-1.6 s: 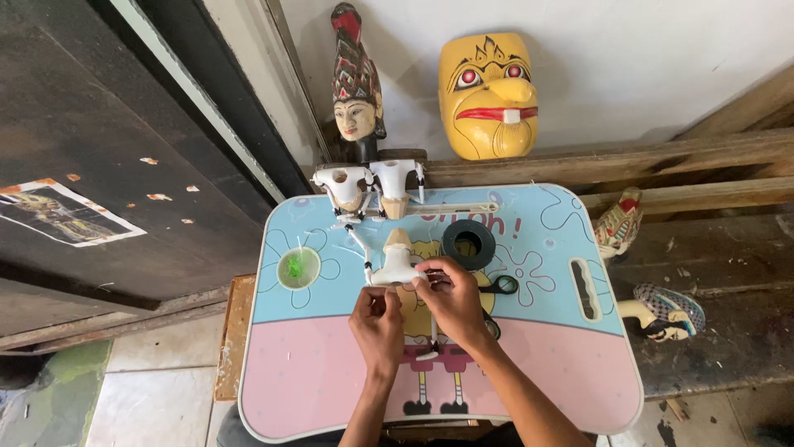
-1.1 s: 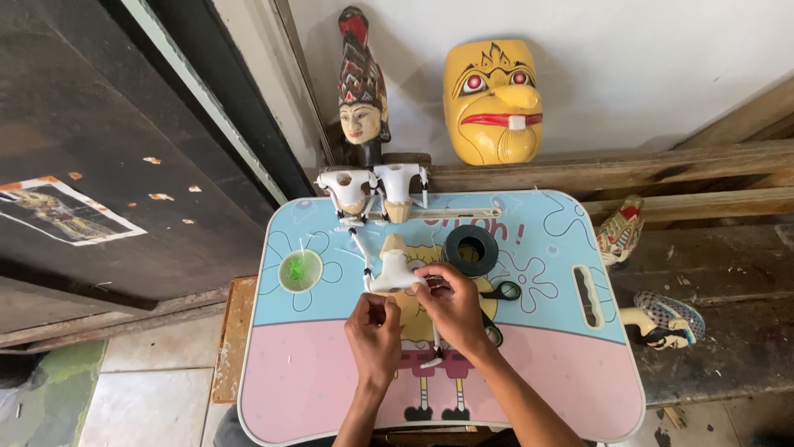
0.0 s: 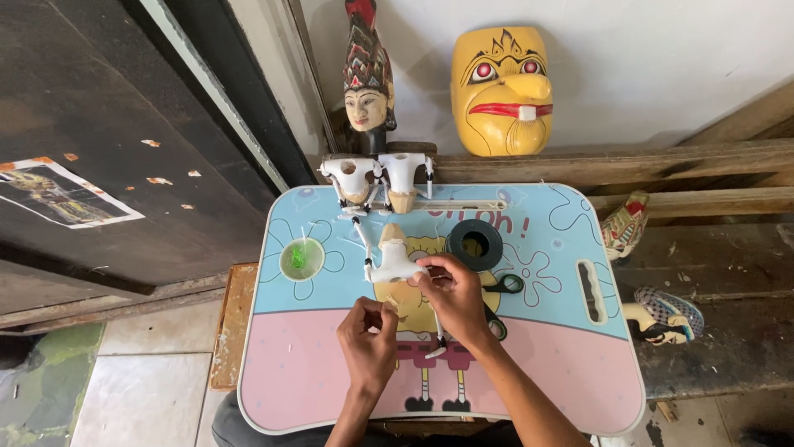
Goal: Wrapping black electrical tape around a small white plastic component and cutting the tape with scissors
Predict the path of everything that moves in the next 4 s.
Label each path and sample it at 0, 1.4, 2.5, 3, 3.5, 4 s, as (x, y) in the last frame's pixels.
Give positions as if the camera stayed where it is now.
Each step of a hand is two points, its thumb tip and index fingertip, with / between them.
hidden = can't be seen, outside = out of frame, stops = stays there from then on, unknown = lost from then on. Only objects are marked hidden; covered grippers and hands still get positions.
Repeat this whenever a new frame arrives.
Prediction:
thin white string: (393, 299) (397, 303) (407, 286) (411, 286) (414, 271) (410, 273)
left hand: (385, 307)/(388, 321) (394, 317)/(385, 334) (384, 298)/(403, 294) (403, 292)/(403, 295) (405, 266)/(405, 266) (397, 266)/(395, 265)
right hand: (416, 275)/(416, 266) (424, 273)/(421, 262) (427, 273)/(426, 260) (427, 272)/(427, 259) (426, 270)/(426, 259) (434, 270)/(439, 252)

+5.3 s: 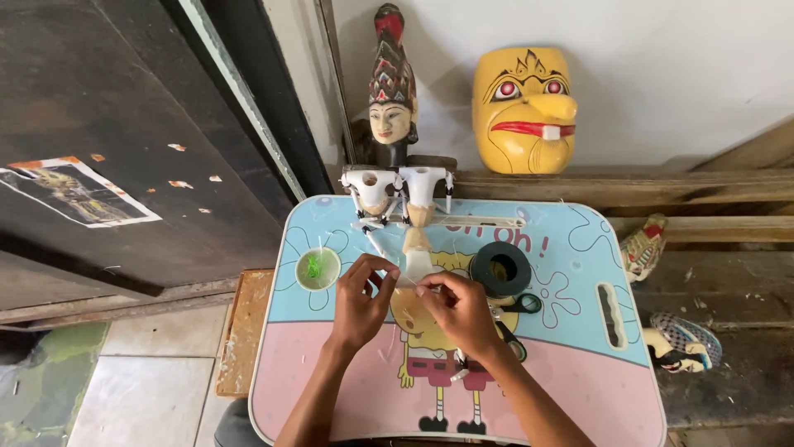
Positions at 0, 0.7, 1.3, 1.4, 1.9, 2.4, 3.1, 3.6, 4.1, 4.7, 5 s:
thin white string: (408, 282) (417, 281) (423, 279) stops
left hand: (394, 270)/(394, 274) (416, 278)/(416, 281) (421, 283)/(421, 284) (423, 282)/(425, 283) (419, 279)/(417, 278) (422, 283)/(420, 279) (410, 281)/(414, 265) (417, 281)/(420, 276) stops
right hand: (421, 294)/(418, 289) (425, 286)/(422, 281) (427, 287)/(425, 283) (427, 284)/(425, 280) (424, 280)/(418, 271) (425, 279)/(420, 271) (429, 280)/(427, 277) (429, 281)/(426, 277) (429, 283)/(424, 280) (433, 278)/(430, 274) (433, 277)/(428, 273)

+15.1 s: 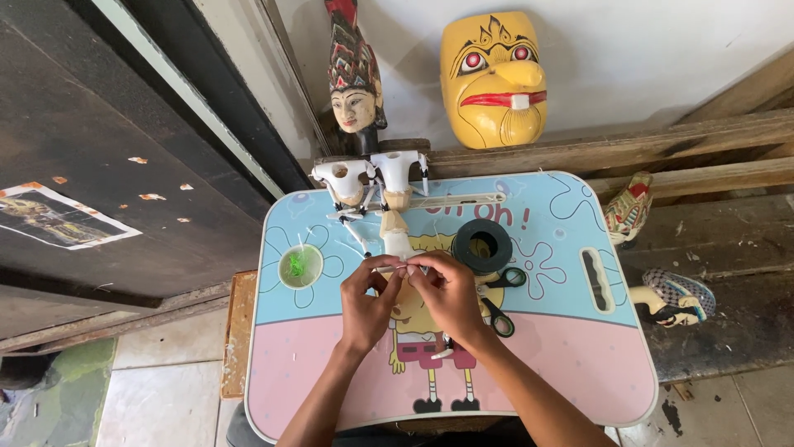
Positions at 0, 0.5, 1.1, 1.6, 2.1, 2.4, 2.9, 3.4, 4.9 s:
left hand: (405, 272)/(404, 260) (406, 274)/(406, 264) (400, 273)/(401, 264) (401, 273)/(399, 264) (404, 275)/(401, 266) (402, 271)/(402, 265) (400, 270)/(403, 267) (396, 267)/(397, 266) (375, 266)/(382, 290)

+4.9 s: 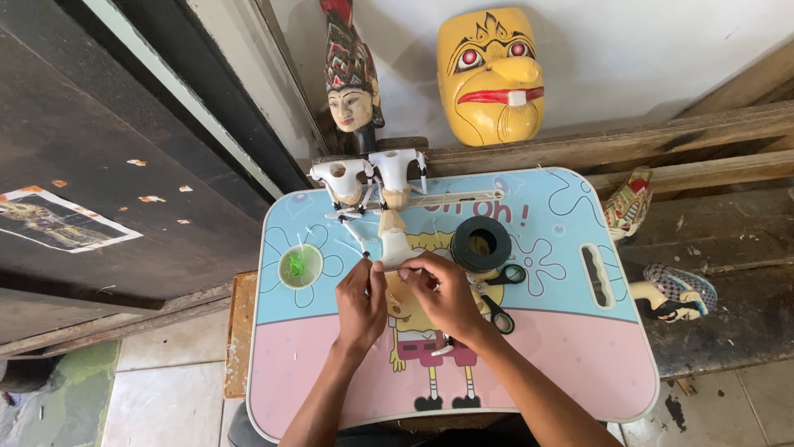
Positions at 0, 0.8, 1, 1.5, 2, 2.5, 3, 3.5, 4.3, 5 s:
left hand: (373, 265)/(381, 289) (390, 266)/(392, 262) (380, 263)/(382, 263) (376, 262)/(378, 263) (398, 271)/(399, 269) (401, 272)/(400, 274) (397, 268)/(399, 265) (399, 275)/(402, 273) (395, 273)/(399, 275) (400, 276)/(393, 258)

